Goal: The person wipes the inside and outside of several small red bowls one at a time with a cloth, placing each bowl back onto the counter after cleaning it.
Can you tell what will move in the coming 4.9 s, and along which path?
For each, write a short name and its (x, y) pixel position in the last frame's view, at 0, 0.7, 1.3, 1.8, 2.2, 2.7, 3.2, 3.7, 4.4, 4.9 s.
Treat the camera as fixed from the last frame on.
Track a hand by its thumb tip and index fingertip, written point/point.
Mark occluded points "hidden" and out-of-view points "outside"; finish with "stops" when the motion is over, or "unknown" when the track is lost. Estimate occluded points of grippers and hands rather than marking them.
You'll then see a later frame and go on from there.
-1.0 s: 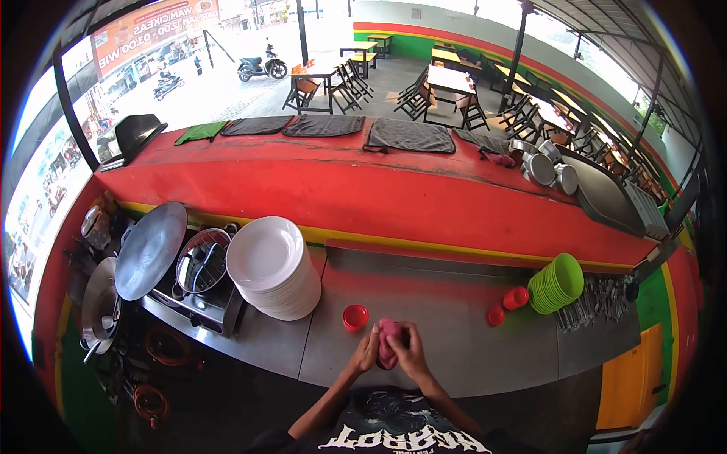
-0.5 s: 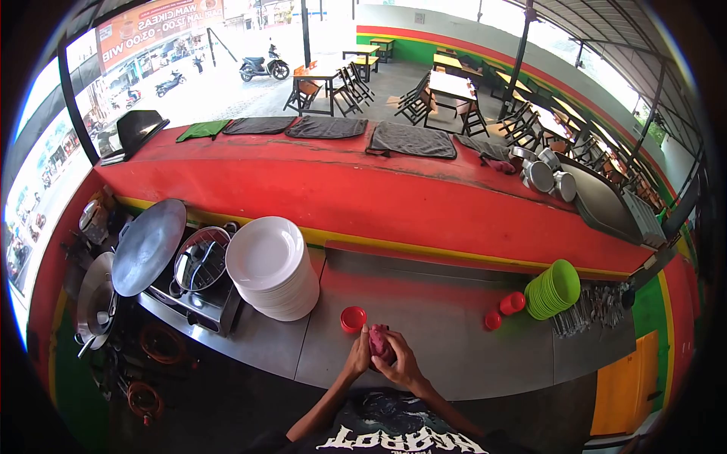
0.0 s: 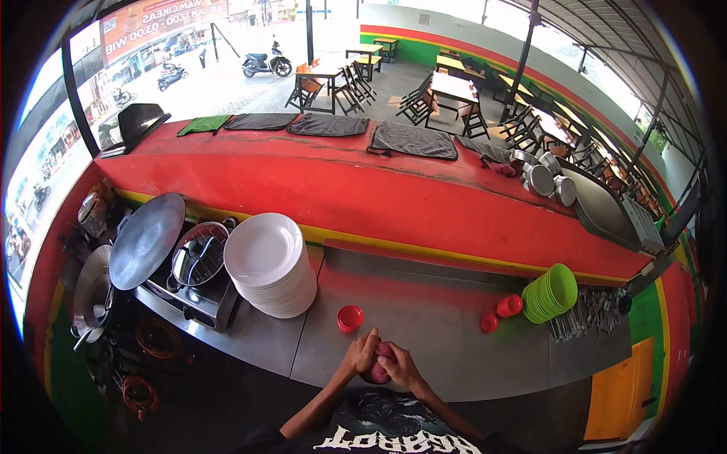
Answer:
pink cloth: (382, 363) (380, 363) (388, 366) (389, 343) (391, 365) (428, 338) (396, 347) (413, 352) (401, 359) (401, 372)
small red bowl: hidden hidden hidden hidden hidden (394, 339) (396, 336) (398, 333) (392, 350) (388, 362)
left hand: (373, 331)/(376, 342) (380, 331)/(377, 335) (389, 333)/(386, 339) (380, 324)/(389, 327) (391, 334)/(391, 335) (383, 318)/(402, 333) (386, 324)/(399, 335) (385, 318)/(389, 332) (397, 327)/(391, 345) (403, 335)/(392, 351)
right hand: (379, 359)/(378, 349) (384, 347)/(380, 340) (392, 347)/(385, 342) (387, 351)/(391, 331) (392, 357)/(392, 349) (446, 332)/(436, 324) (388, 364)/(396, 341) (407, 343)/(406, 331) (402, 345)/(401, 331) (405, 343)/(399, 339)

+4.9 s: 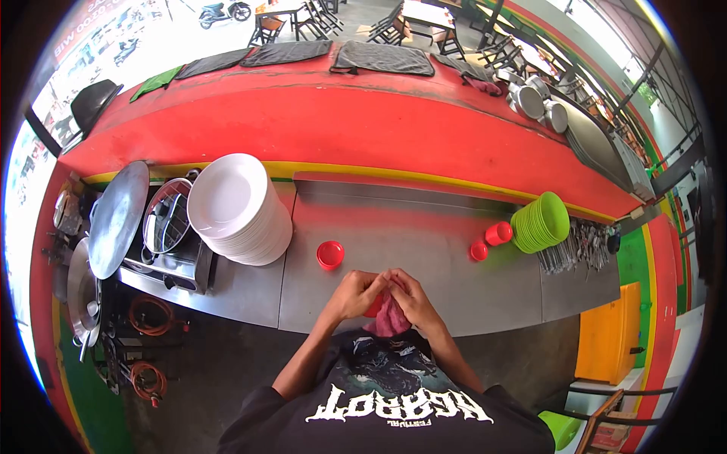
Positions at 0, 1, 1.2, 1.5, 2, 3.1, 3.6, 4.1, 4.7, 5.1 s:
pink cloth: (390, 314) (387, 300) (387, 300) (389, 290) (395, 289) (393, 298) (389, 310) (390, 297) (394, 286) (388, 294)
small red bowl: (374, 304) (373, 291) (375, 294) (377, 279) (381, 277) (378, 287) (372, 307) (377, 287) stops
left hand: (387, 273)/(377, 291) (369, 264)/(366, 294) (372, 266)/(369, 294) (365, 257)/(374, 285) (371, 262)/(375, 289) (366, 271)/(376, 297) (373, 280)/(370, 301) (368, 273)/(374, 295) (360, 262)/(365, 286) (372, 270)/(384, 275)
right hand: (390, 281)/(383, 276) (385, 273)/(380, 264) (386, 273)/(382, 264) (393, 265)/(392, 257) (396, 264)/(394, 254) (391, 275)/(392, 262) (382, 290)/(379, 274) (388, 275)/(390, 261) (402, 266)/(405, 255) (387, 284)/(394, 264)

